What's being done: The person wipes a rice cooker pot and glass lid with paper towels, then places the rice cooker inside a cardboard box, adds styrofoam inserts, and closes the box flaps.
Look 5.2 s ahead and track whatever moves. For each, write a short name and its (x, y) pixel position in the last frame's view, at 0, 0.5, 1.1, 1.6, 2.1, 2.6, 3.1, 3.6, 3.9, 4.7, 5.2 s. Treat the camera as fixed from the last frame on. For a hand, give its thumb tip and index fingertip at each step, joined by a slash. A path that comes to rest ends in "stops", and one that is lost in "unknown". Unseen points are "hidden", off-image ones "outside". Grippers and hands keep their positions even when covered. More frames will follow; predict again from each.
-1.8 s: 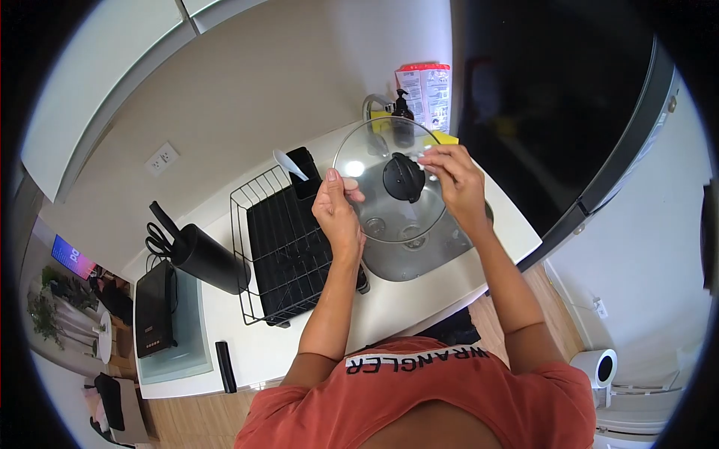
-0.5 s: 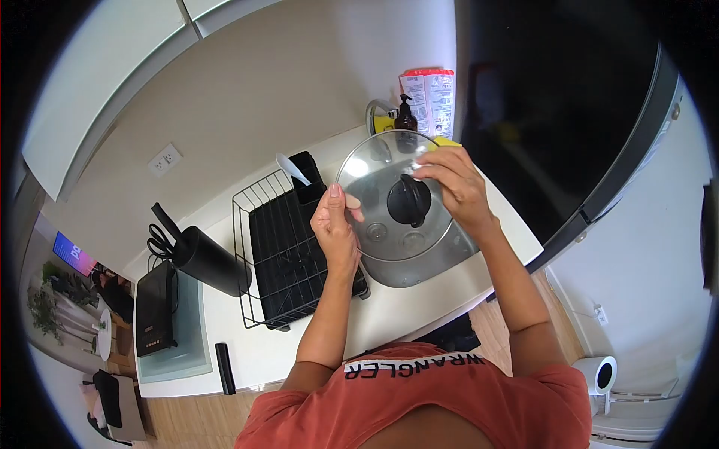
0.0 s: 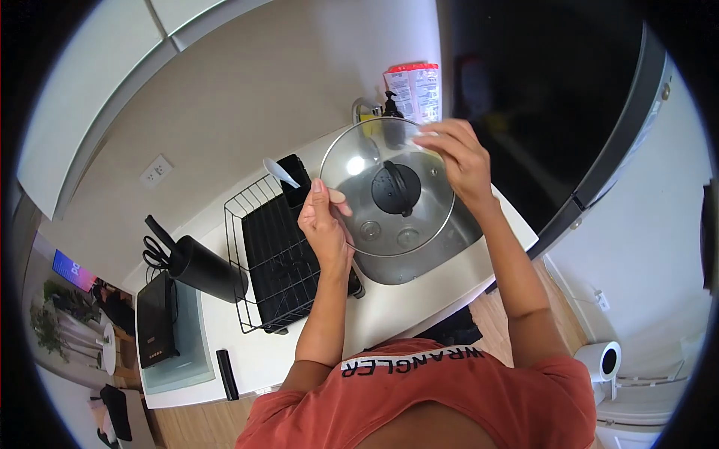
glass lid with black knob: (389, 186) (413, 194) (406, 184) (383, 208) (217, 413) outside outside hidden hidden hidden hidden
crumpled white paper towel: (422, 137) (388, 169) (436, 191) (382, 262) (338, 338) hidden hidden hidden hidden hidden hidden
left hand: (318, 184)/(342, 198) (348, 188)/(364, 202) (344, 192)/(360, 202) (312, 226)/(340, 233) (183, 447)/(206, 447) outside unknown
right hand: (438, 145)/(423, 139) (408, 175)/(396, 169) (446, 195)/(443, 173) (389, 274)/(381, 255) (345, 336)/(340, 338) outside unknown

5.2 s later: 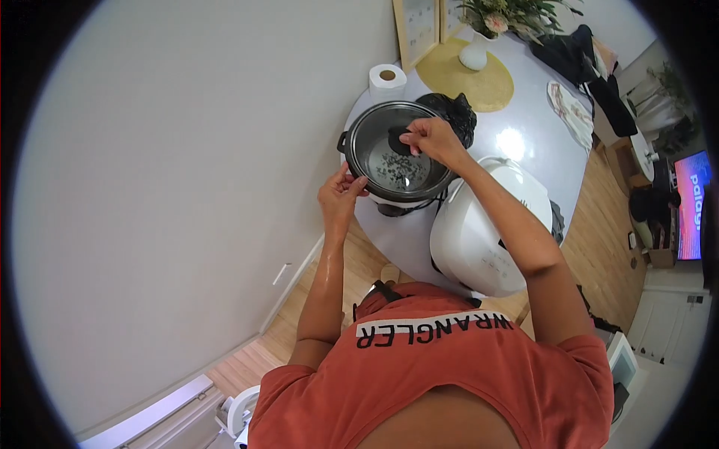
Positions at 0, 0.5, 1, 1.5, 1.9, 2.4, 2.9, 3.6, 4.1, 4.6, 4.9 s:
brown cardboard box: (492, 170) (492, 170) (492, 170) (492, 170) (492, 170) (497, 159) (548, 188) (675, 214) (625, 151) (565, 128) (588, 137)
white printed protective paper: hidden hidden hidden hidden hidden hidden hidden hidden hidden (550, 127) (586, 136)
white styrofoam insert with round hole: hidden hidden hidden hidden hidden hidden hidden hidden (632, 139) (566, 108) (593, 116)
left hand: (364, 178)/(350, 162) (366, 193)/(348, 178) (617, 265)/(621, 256) (591, 227)/(587, 222) (523, 190)/(521, 192) (509, 167)/(506, 174) (561, 206)/(562, 200) (670, 220)/(670, 204) (634, 164)/(628, 144) (635, 151)/(630, 146) (590, 192)/(591, 175)
right hand: (403, 140)/(413, 145) (545, 173)/(541, 169) (619, 295)/(615, 294) (614, 275)/(610, 276) (588, 260)/(585, 261) (576, 254)/(573, 256) (579, 230)/(578, 229) (687, 239)/(687, 231) (654, 133)/(646, 122) (608, 93)/(599, 81) (595, 111)/(588, 98)

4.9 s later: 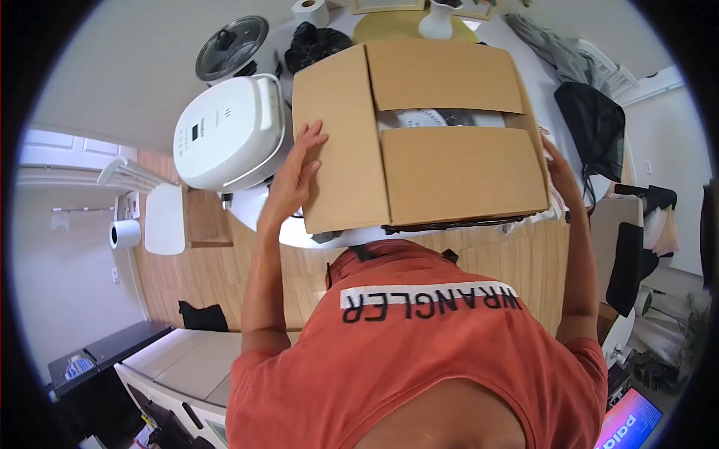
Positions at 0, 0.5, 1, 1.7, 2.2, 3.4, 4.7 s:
brown cardboard box: (444, 137) (459, 137) (477, 185) (336, 198) (336, 198) (336, 198) (428, 143)
gray cloth: (326, 236) (331, 235) (338, 233) (158, 348) (133, 386) hidden hidden
white styrofoam insert with round hole: (486, 119) (437, 151) stops
left hand: (315, 163)/(325, 139) (341, 204)/(336, 191) (329, 211)/(323, 207) (153, 358)/(147, 355) (127, 394)/(123, 397) (98, 318)/(92, 312) (421, 28)/(454, 32)
right hand: (546, 163)/(543, 135) (489, 153)/(484, 123) (516, 299)/(507, 272) (282, 287)/(277, 256) (215, 257)/(221, 251) (151, 281)/(149, 273) (381, 239)/(394, 208)

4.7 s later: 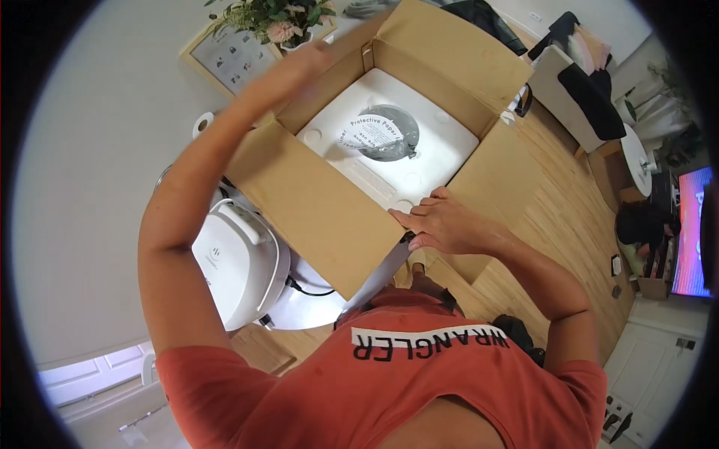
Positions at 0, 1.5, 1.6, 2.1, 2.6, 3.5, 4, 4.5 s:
brown cardboard box: (382, 152) (382, 159) (384, 160) (388, 162) (380, 176) (392, 164) stops
white printed protective paper: (371, 132) (399, 120) (406, 136) (384, 139) (460, 113) (605, 88) (609, 88) (602, 103)
white styrofoam insert with round hole: (388, 146) (388, 146) (388, 146) (394, 154) (458, 78) (583, 87) (583, 84) (579, 97)
clear plastic bags: (402, 137) (402, 137) (402, 137) (402, 137) (402, 137) (396, 112) (348, 84) (385, 131)
black instruction manual: hidden hidden hidden hidden hidden hidden (410, 174) (420, 189)
left hand: (305, 76)/(328, 59) (288, 103)/(301, 69) (288, 102)/(303, 69) (269, 114)/(294, 79) (274, 110)/(294, 78) (364, 77)/(374, 66) (268, 42)/(277, 32) (410, 172)/(427, 147)
right hand: (411, 246)/(400, 216) (377, 111)/(385, 97) (376, 124)/(378, 110) (366, 159)/(381, 154) (518, 38)/(474, 36) (637, 75)/(629, 68) (646, 76)/(632, 65) (641, 90)/(631, 82)

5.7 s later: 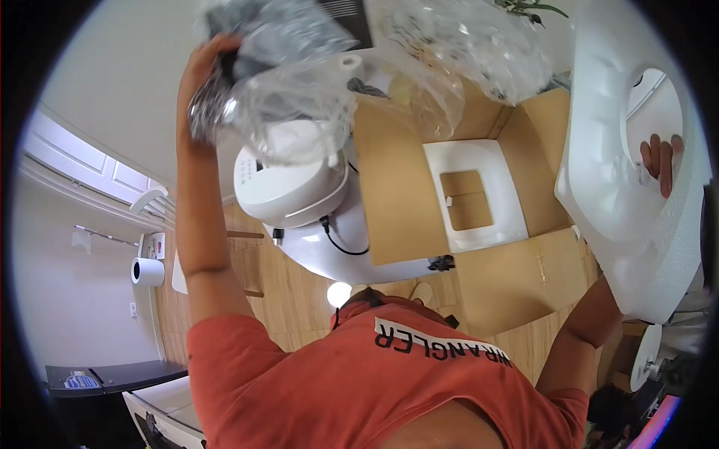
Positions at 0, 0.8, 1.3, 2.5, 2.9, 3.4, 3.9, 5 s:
white printed protective paper: (645, 174) (323, 50) hidden hidden hidden hidden (473, 150) (451, 219)
white styrofoam insert with round hole: (629, 168) (311, 50) (358, 104) (367, 89) stops
clear plastic bags: (337, 79) (219, 190) (202, 199) (248, 174) (258, 168) (260, 165) hidden (253, 176)
black instruction manual: (343, 20) (245, 193) (245, 191) (470, 119) (441, 127) (432, 116) (444, 142) (421, 189)
left hand: (234, 55)/(236, 40) (212, 215)/(216, 211) (216, 221)/(220, 219) (210, 198)/(217, 191) (207, 200)/(212, 190) (205, 194)/(213, 189) unknown
right hand: (689, 156)/(676, 139) (297, 20)/(312, 31) (344, 39)/(357, 45) (515, 117)/(509, 110) (466, 130)/(457, 125) (457, 117)/(449, 110) (464, 137)/(453, 126) (430, 206)/(429, 193)

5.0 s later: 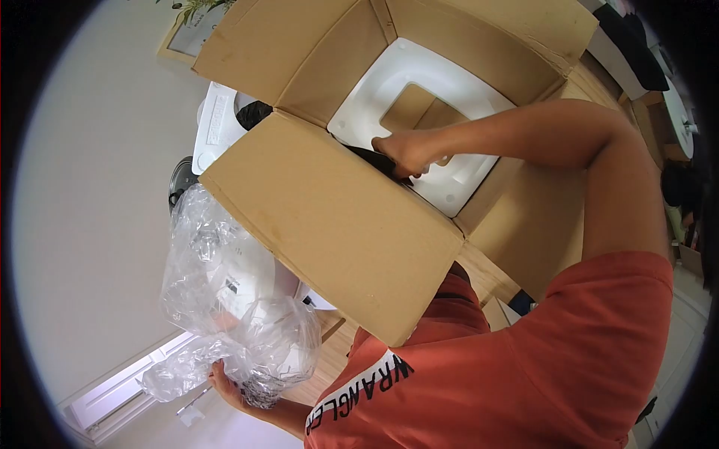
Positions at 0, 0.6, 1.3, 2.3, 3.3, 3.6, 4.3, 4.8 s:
glass lid with black knob: (182, 182) (182, 182) (182, 182) (182, 182) (182, 182) (196, 194) (203, 193) hidden
round white rice cooker with black pot: (195, 198) (195, 198) (195, 198) (195, 198) (224, 186) (212, 191) (219, 192) hidden
white printed protective paper: (436, 164) (420, 154) (266, 381) hidden hidden hidden hidden hidden
clear plastic bags: (230, 309) (235, 305) (244, 370) (257, 345) (115, 285) stops
left hand: (216, 358)/(218, 356) (228, 363)/(229, 360) (223, 377)/(219, 357) (344, 327)/(334, 293) (195, 198)/(207, 200) (194, 195)/(205, 200) (205, 198)/(216, 201) unknown
right hand: (401, 173)/(389, 157) (392, 164)/(373, 155) (274, 378)/(212, 359) (362, 206)/(349, 183) (185, 213)/(198, 203) (182, 190)/(203, 186) (186, 183)/(202, 184) (197, 185)/(215, 187)

